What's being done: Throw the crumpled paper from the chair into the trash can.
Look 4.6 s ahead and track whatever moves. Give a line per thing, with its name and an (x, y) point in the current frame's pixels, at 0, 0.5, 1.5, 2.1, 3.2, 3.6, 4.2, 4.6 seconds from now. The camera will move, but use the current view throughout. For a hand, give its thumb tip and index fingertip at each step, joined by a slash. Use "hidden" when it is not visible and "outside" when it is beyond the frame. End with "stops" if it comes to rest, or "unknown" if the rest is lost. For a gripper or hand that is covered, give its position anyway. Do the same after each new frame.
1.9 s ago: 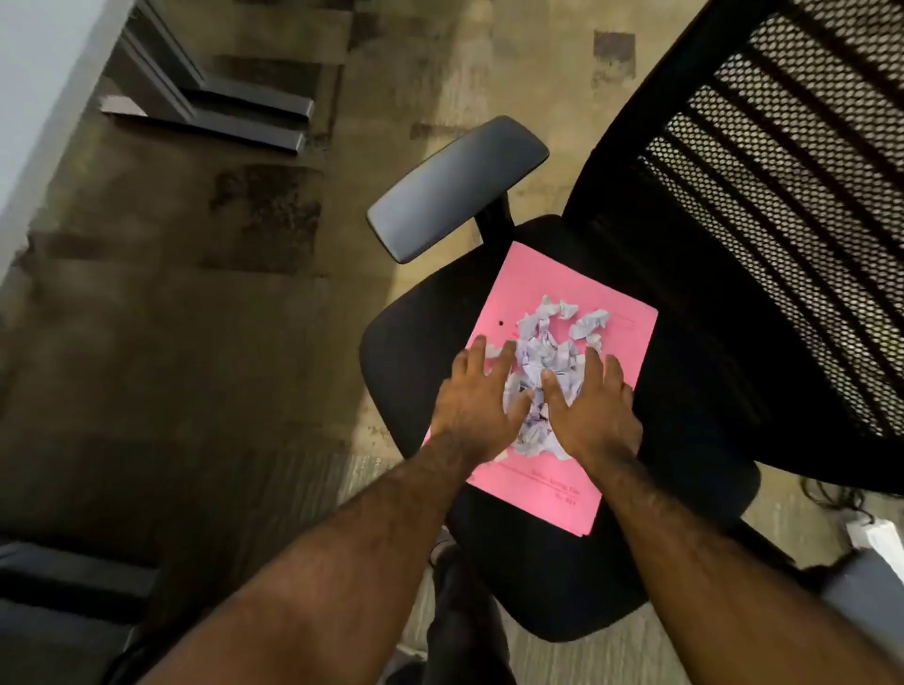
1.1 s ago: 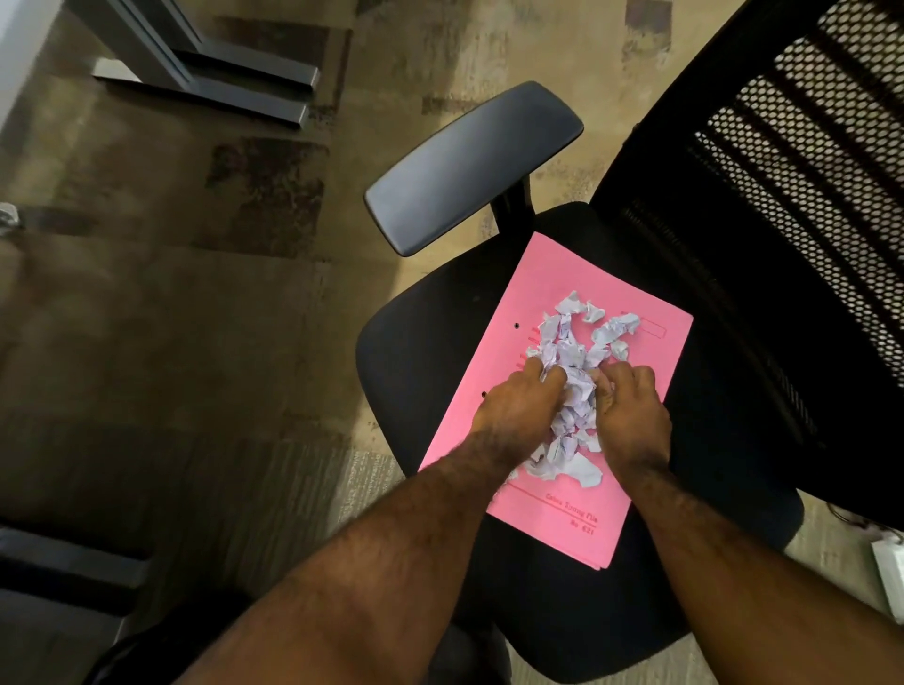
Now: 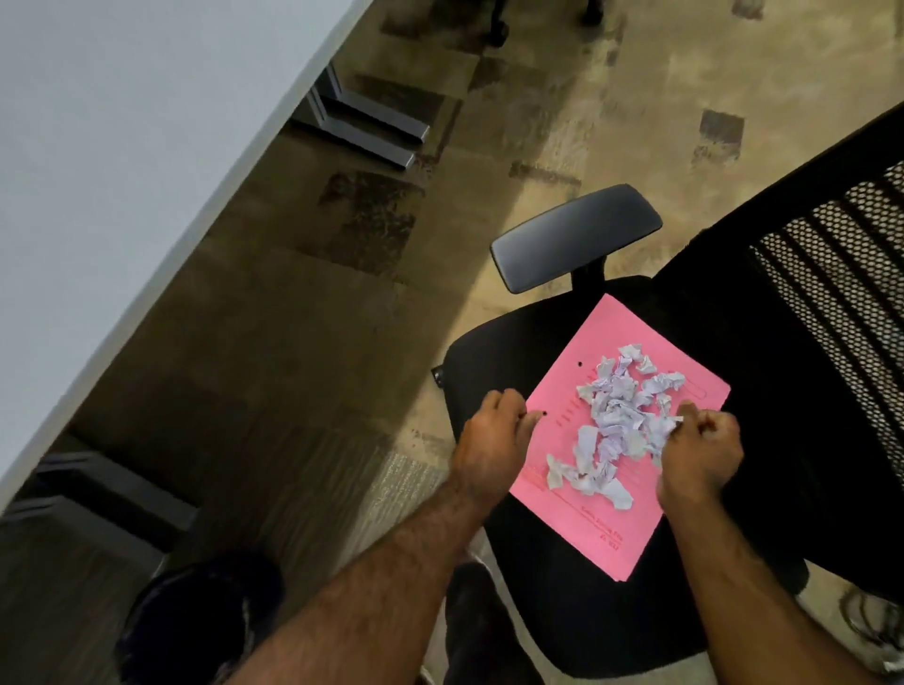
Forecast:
handful of crumpled paper: (657, 431) (410, 482) (155, 667) hidden hidden hidden hidden hidden
handful of crumpled paper: (456, 480) (279, 572) outside hidden hidden hidden hidden hidden
left hand: (534, 407)/(520, 416) (315, 529)/(307, 540) outside outside outside/(267, 669) (523, 573)/(472, 537) (634, 487)/(575, 442) (610, 490)/(596, 452)
right hand: (686, 407)/(687, 418) (419, 427)/(424, 452) (111, 659)/(136, 635) outside (334, 661)/(343, 600) (543, 505)/(540, 469) (599, 420)/(609, 367) (594, 425)/(594, 393)

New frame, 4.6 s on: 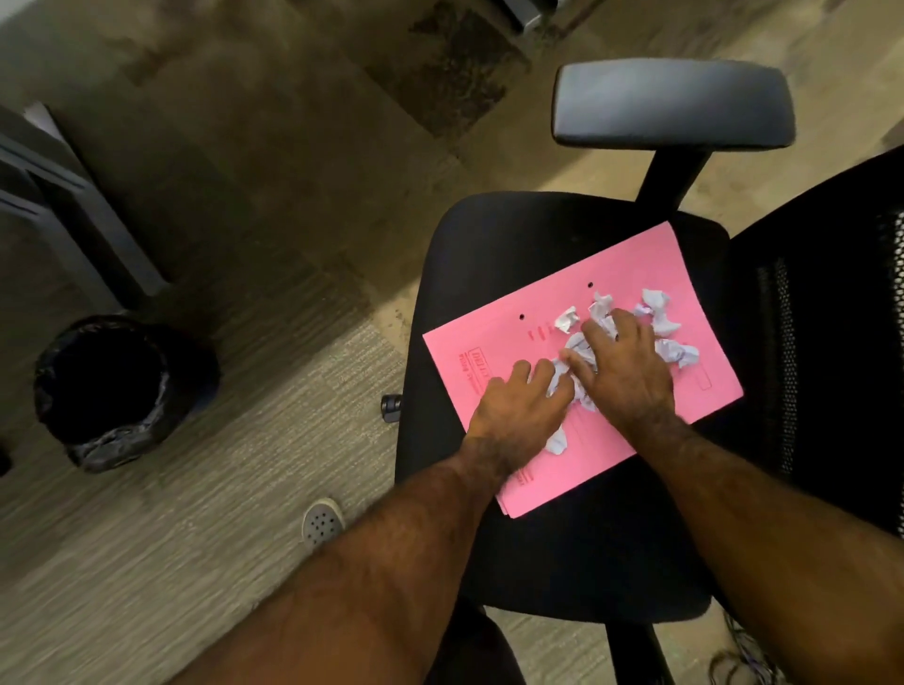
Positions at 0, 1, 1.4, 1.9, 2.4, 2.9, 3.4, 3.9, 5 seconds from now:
handful of crumpled paper: (557, 403) (446, 349) (186, 377) (75, 395) (156, 389) stops
handful of crumpled paper: (586, 356) (522, 307) (287, 321) (138, 352) (171, 372) stops
left hand: (549, 431)/(555, 385) (405, 340)/(403, 347) (56, 390)/(54, 396) outside (33, 413)/(17, 402) (13, 423)/(6, 411) outside/(4, 432) (130, 438)/(145, 400) (625, 422)/(633, 315)
right hand: (568, 357)/(588, 326) (479, 305)/(495, 298) (151, 335)/(171, 331) outside/(14, 377) (35, 398)/(47, 375) (5, 414)/(32, 382) outside/(24, 381) (90, 404)/(197, 357) (629, 374)/(696, 306)

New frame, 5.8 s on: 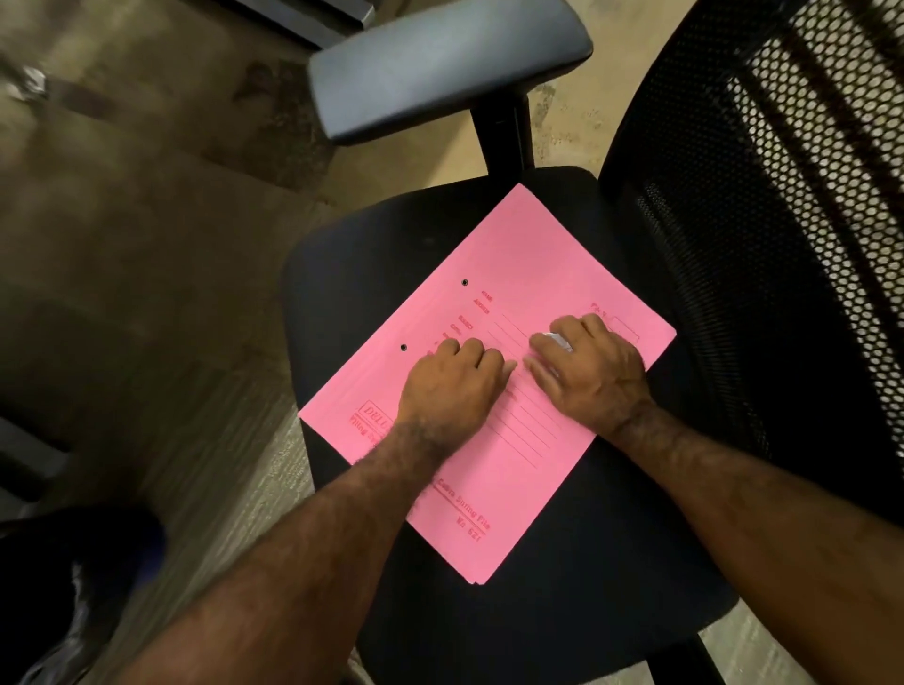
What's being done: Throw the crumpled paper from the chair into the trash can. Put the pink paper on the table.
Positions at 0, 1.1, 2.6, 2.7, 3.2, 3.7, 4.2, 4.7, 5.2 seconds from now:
pink paper folder: (490, 381) (490, 381) (490, 381) (490, 381) (490, 381) (490, 381) (490, 381) (502, 379) (448, 412)
handful of crumpled paper: (559, 343) hidden (78, 570) (78, 570) (78, 570) (78, 570) (78, 570) hidden hidden
left hand: (511, 370)/(484, 371) outside outside outside outside outside (316, 463)/(291, 395) (367, 415)/(346, 368) (244, 525)/(251, 494)
right hand: (531, 354)/(540, 336) outside outside outside outside outside (438, 448)/(510, 434) (501, 475)/(550, 483) (494, 530)/(504, 521)

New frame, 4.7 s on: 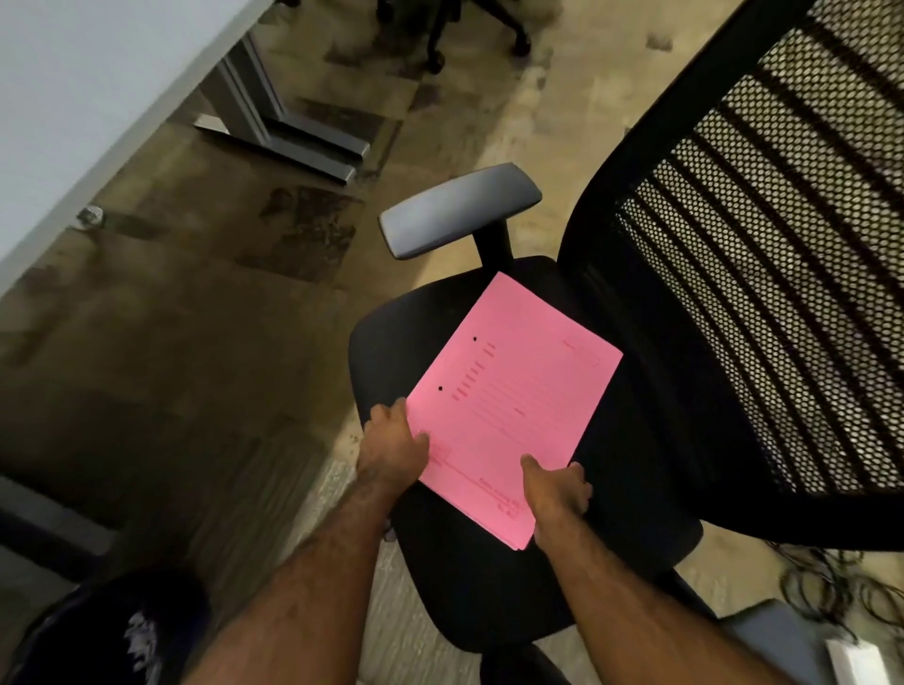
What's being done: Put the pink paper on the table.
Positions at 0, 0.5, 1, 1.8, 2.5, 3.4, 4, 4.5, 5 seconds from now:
pink paper folder: (508, 407) (475, 430) (226, 448) outside outside outside outside stops
left hand: (423, 432)/(403, 403) (359, 505)/(362, 483) (17, 674)/outside outside outside outside outside outside outside
right hand: (520, 464)/(554, 470) (522, 492)/(527, 490) (268, 519)/(295, 473) outside outside outside outside outside outside

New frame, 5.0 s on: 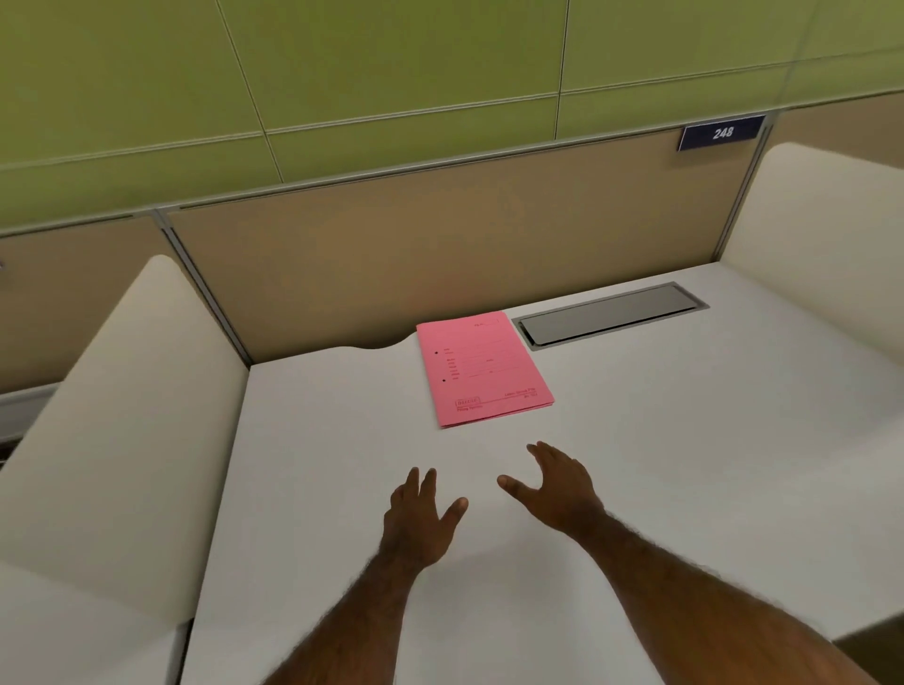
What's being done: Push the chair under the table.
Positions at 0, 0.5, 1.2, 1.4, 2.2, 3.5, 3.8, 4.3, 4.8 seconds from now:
left hand: (463, 497)/(428, 467) (411, 678)/(382, 614) outside outside unknown
right hand: (501, 474)/(533, 442) (476, 673)/(524, 600) outside outside unknown

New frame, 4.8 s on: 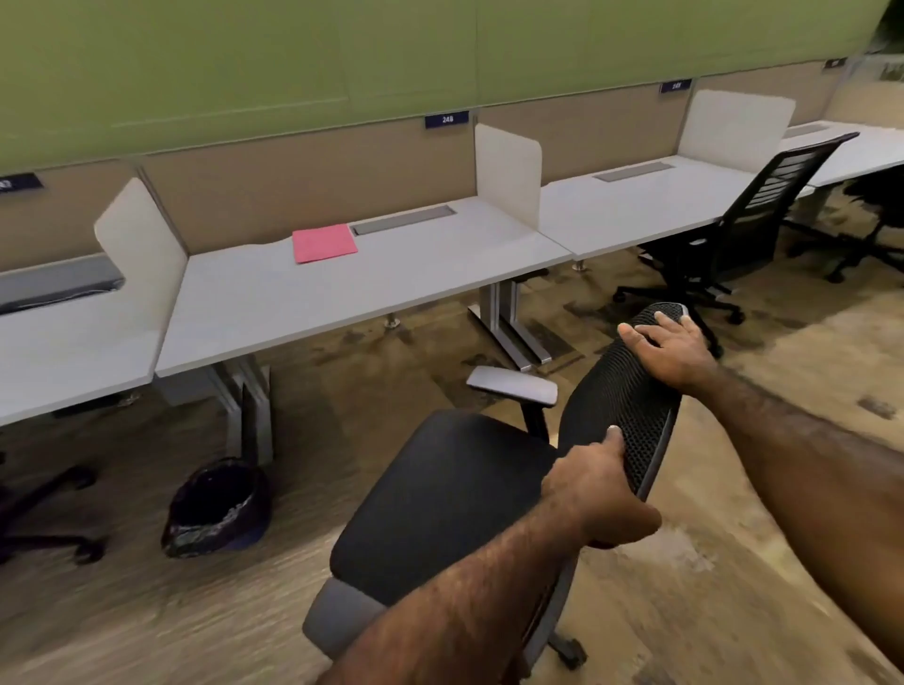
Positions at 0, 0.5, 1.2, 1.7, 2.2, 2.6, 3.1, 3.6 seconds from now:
black mesh office chair: (530, 494) (443, 486) (359, 411) (362, 356) (361, 287) stops
left hand: (640, 511)/(614, 418) (423, 470)/(453, 393) (282, 344)/(275, 323) (300, 287)/(281, 270) (301, 245)/(277, 236) (304, 238)/(281, 232) (307, 234)/(283, 231) (305, 234)/(286, 239)
right hand: (621, 329)/(639, 333) (545, 333)/(553, 340) (406, 288)/(425, 308) (400, 245)/(421, 265) (396, 218)/(410, 206) (394, 210)/(406, 199) (393, 207)/(406, 198) (388, 204)/(401, 212)

